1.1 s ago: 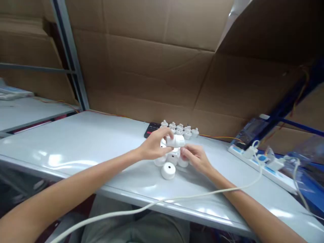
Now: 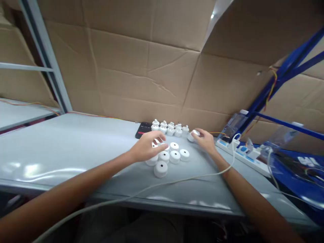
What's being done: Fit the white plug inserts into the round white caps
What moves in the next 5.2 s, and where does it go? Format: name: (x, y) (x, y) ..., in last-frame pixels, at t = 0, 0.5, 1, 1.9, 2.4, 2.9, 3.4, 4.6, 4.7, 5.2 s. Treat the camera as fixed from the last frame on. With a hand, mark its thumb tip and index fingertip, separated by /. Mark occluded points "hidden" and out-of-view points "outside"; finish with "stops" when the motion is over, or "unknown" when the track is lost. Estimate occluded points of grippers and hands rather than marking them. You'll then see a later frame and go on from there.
white cap with fitted plug insert: (193, 136) (194, 133) (193, 131) (197, 131) stops
white plug insert: (185, 130) (185, 130) (185, 130) (185, 130) (185, 130) (188, 135) (178, 135) (173, 139) (173, 139) (171, 141)
round white cap: (174, 146) (174, 146) (174, 146) (174, 146) (174, 146) (174, 146) (174, 146) (163, 140) stops
left hand: (168, 145)/(165, 143) (167, 148)/(164, 148) (166, 154)/(164, 156) (167, 156)/(164, 159) (166, 156)/(164, 158) (167, 156)/(164, 158) (171, 152)/(169, 141) (167, 144)/(167, 140) (167, 144)/(167, 140) (165, 139)/(163, 146)
right hand: (192, 133)/(194, 130) (193, 136)/(196, 130) (192, 138)/(195, 128) (188, 139)/(184, 129) (189, 139)/(186, 128) (188, 136)/(188, 133) (184, 131)/(184, 132) (177, 137)/(173, 133) (176, 141)/(173, 134) (174, 149)/(174, 137)

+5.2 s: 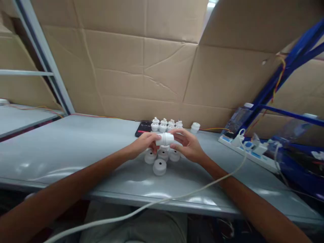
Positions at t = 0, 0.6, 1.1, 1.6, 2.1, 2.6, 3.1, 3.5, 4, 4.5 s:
white plug insert: (170, 139) (168, 140) (170, 143) (169, 141) (169, 138) (196, 136) (198, 132) stops
round white cap: (161, 139) (160, 140) (162, 142) (161, 139) (161, 137) (197, 132) (200, 130) stops
round white cap: (184, 155) (184, 155) (184, 155) (184, 155) (184, 155) (184, 155) (184, 155) (184, 155) (185, 152) (193, 144)
left hand: (162, 137)/(161, 144) (161, 130)/(162, 148) (164, 150)/(166, 138) (163, 134)/(161, 136) (165, 141)/(161, 135) (162, 145)/(161, 142) (162, 149)/(161, 149) (161, 147)/(161, 147) (159, 147)/(160, 146) (183, 134)/(182, 125)
right hand: (171, 146)/(171, 135) (170, 148)/(169, 140) (173, 139)/(170, 137) (171, 139)/(173, 133) (169, 140)/(172, 135) (194, 131)/(196, 128) (194, 132)/(198, 128) (193, 127)/(198, 123) (181, 151)/(178, 148) (185, 141)/(186, 142)

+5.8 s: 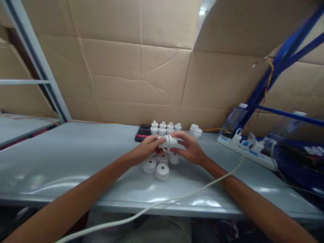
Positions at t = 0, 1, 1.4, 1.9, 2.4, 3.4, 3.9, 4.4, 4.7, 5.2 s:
white plug insert: (163, 142) (161, 146) (163, 144) (162, 144) (161, 144) (163, 140) (164, 141) (164, 142) (164, 142) (182, 137)
round white cap: (173, 142) (169, 147) (172, 144) (171, 145) (170, 145) (172, 141) (172, 142) (172, 143) (172, 143) (183, 133)
left hand: (169, 137)/(167, 145) (164, 134)/(163, 148) (170, 148)/(165, 139) (168, 147)/(166, 139) (166, 138)/(165, 143) (168, 143)/(162, 127) (163, 133)/(162, 134) (165, 137)/(163, 136) (167, 141)/(164, 137) (165, 147)/(163, 144)
right hand: (170, 151)/(170, 139) (170, 152)/(168, 147) (171, 151)/(170, 140) (170, 153)/(171, 139) (171, 152)/(168, 144) (171, 146)/(172, 137) (171, 147)/(172, 137) (172, 147)/(172, 137) (171, 148)/(173, 138) (181, 135)/(183, 131)

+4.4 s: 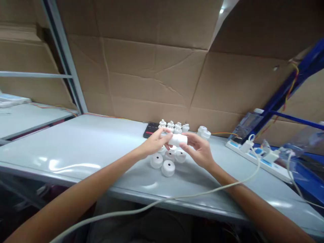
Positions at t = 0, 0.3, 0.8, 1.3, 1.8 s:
white plug insert: (174, 140) (174, 140) (191, 137) (196, 137) (193, 131)
round white cap: (182, 140) (182, 141) (192, 133) (197, 134) (194, 127)
left hand: (175, 135)/(172, 134) (177, 138)/(173, 135) (174, 144)/(171, 142) (173, 148)/(171, 149) (171, 153)/(171, 153)
right hand: (180, 145)/(181, 136) (179, 146)/(181, 137) (190, 135)/(191, 131) (198, 137)/(197, 133) (198, 136)/(195, 126)

